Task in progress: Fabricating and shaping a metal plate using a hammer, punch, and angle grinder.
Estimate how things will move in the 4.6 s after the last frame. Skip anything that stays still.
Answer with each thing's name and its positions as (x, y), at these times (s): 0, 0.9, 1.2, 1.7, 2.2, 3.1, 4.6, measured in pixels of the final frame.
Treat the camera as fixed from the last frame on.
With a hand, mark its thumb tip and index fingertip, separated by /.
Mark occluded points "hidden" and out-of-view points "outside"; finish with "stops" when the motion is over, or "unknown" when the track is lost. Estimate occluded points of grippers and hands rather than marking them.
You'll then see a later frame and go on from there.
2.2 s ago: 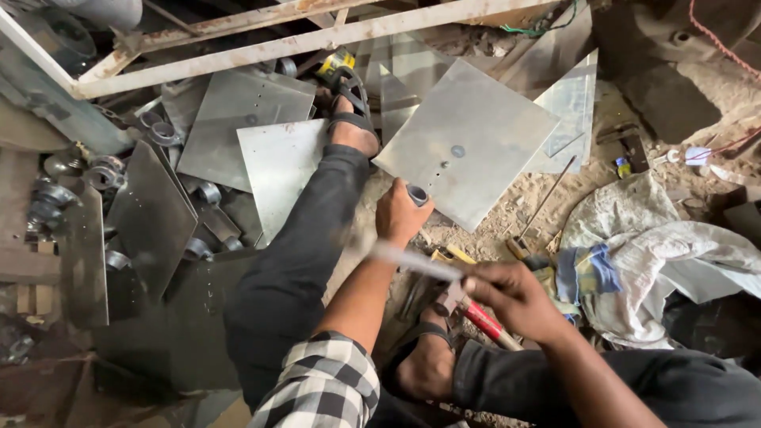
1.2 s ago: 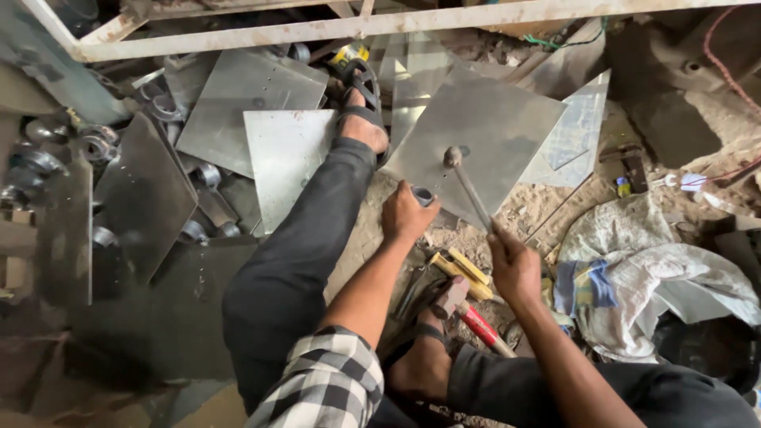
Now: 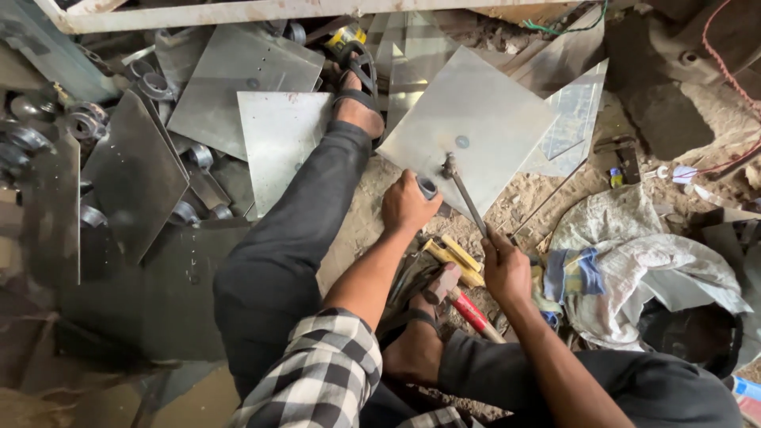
square metal plate with holes: (467, 132) (469, 133) (471, 135) (474, 136) (485, 140) (486, 138) (510, 156)
metal ring bracket: (426, 187) (423, 187) (422, 189) (415, 181) (419, 177) (412, 182) (441, 161)
small hammer with thin steel handle: (468, 203) (462, 202) (466, 193) (467, 201) (466, 205) (464, 195) (511, 248)
left hand: (439, 190)/(416, 181) (438, 192)/(415, 183) (435, 190)/(415, 183) (429, 188)/(409, 176) (430, 182)/(413, 168) (422, 187)/(411, 170) (449, 172)/(435, 154)
right hand: (488, 240)/(491, 226) (480, 235)/(482, 220) (485, 232)/(486, 211) (489, 238)/(489, 218) (485, 240)/(486, 220) (486, 234)/(487, 207) (534, 293)/(540, 271)

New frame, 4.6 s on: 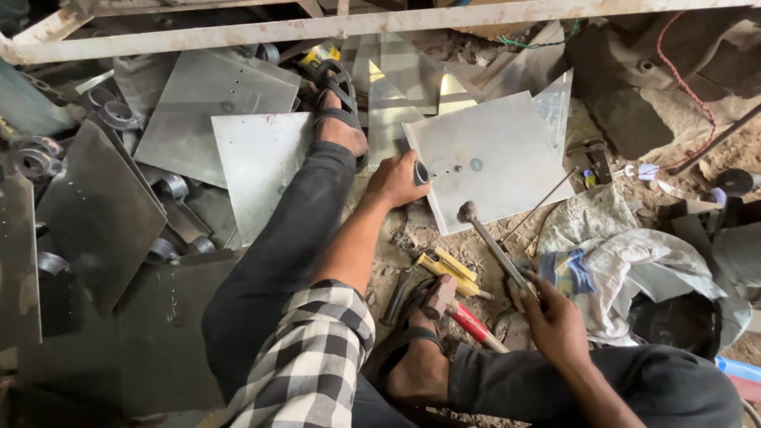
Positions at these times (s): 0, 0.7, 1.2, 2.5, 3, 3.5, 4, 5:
square metal plate with holes: (487, 163) (494, 157) (489, 145) (485, 151) (488, 162) (489, 160) (491, 164) (495, 160)
small hammer with thin steel handle: (497, 252) (498, 273) (496, 235) (472, 200) (496, 269) (496, 257) (490, 266) (490, 266)
left hand: (430, 183)/(415, 166) (428, 183)/(419, 159) (427, 180)/(412, 164) (427, 184)/(411, 162) (430, 187)/(418, 160) (429, 185)/(416, 160) (440, 168)/(424, 124) (443, 169)/(448, 164)
right hand: (524, 294)/(527, 272) (528, 316)/(513, 293) (543, 288)/(539, 288) (507, 243)/(510, 238) (518, 296)/(519, 291) (478, 240)/(470, 241) (478, 220)/(477, 218) (480, 218)/(480, 211)

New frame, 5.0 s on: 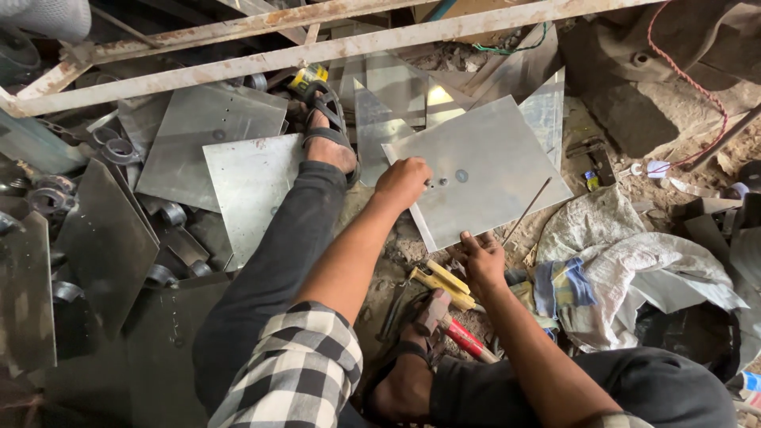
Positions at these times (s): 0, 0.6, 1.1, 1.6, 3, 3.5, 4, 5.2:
square metal plate with holes: (476, 172) (474, 171) (473, 170) (467, 171) (450, 168) (450, 166) (453, 166) (455, 172)
yellow welding electrode holder with rod and cloth wrap: (518, 281) (518, 281) (518, 281) (518, 281) (508, 273) (562, 242) (645, 256) (571, 288)
left hand: (422, 187)/(427, 181) (416, 189)/(420, 189) (420, 193)/(423, 177) (401, 210)/(385, 182) (399, 202)/(379, 178) (398, 200)/(376, 175) (398, 203)/(377, 178) (398, 211)/(381, 189)
right hand: (465, 233)/(465, 225) (465, 230)/(464, 224) (464, 230)/(463, 223) (463, 230)/(464, 233) (507, 291)/(528, 267) (562, 287)/(575, 256) (648, 304)/(639, 273) (524, 323)/(557, 291)

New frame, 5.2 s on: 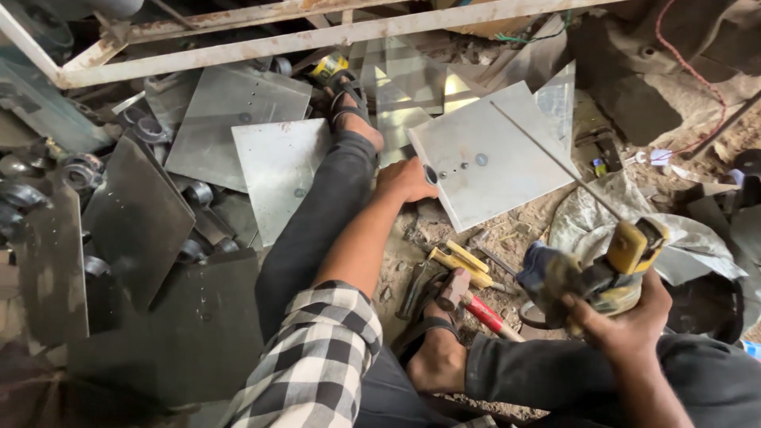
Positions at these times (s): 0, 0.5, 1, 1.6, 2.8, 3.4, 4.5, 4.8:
square metal plate with holes: (492, 156) (492, 147) (486, 145) stops
yellow welding electrode holder with rod and cloth wrap: (621, 264) (568, 276) (553, 284) stops
right hand: (573, 297)/(605, 267) (533, 314)/(562, 274) (520, 320)/(549, 282) stops

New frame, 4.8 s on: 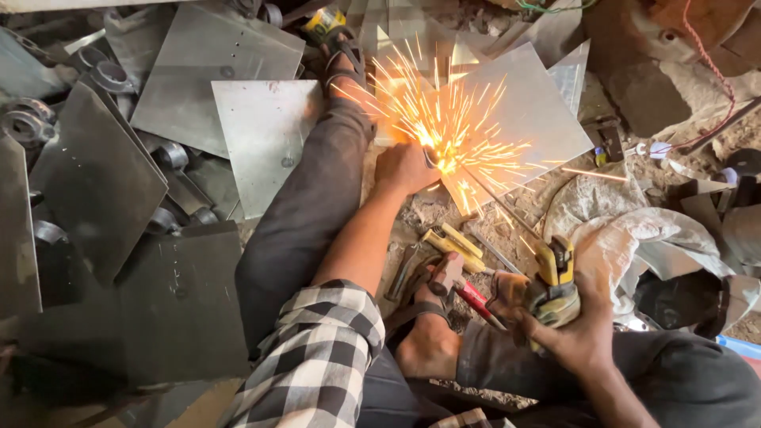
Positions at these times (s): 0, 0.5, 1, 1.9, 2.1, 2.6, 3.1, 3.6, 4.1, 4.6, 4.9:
yellow welding electrode holder with rod and cloth wrap: (555, 281) (546, 292) (567, 285) (557, 285) (558, 283) (564, 283) (565, 283) (568, 290) (550, 297) (565, 294) (560, 288)

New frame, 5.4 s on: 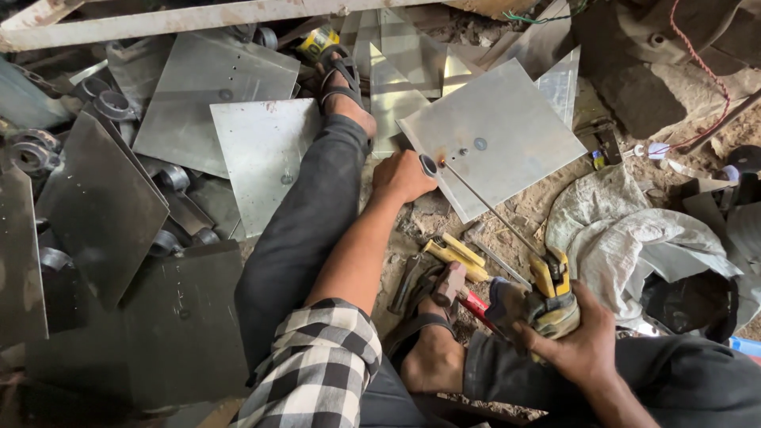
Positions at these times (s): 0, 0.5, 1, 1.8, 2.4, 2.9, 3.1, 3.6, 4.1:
yellow welding electrode holder with rod and cloth wrap: (552, 292) (570, 290) (558, 298) (552, 297) (576, 289) (552, 302) (555, 301) (552, 301) (546, 303)
right hand: (519, 327)/(549, 291) (536, 320)/(558, 289) (526, 328)/(558, 289) (519, 332)/(552, 310) (540, 321)/(561, 293) (523, 333)/(559, 289) (524, 332)/(556, 293) (523, 335)/(556, 295) (519, 336)/(553, 294)

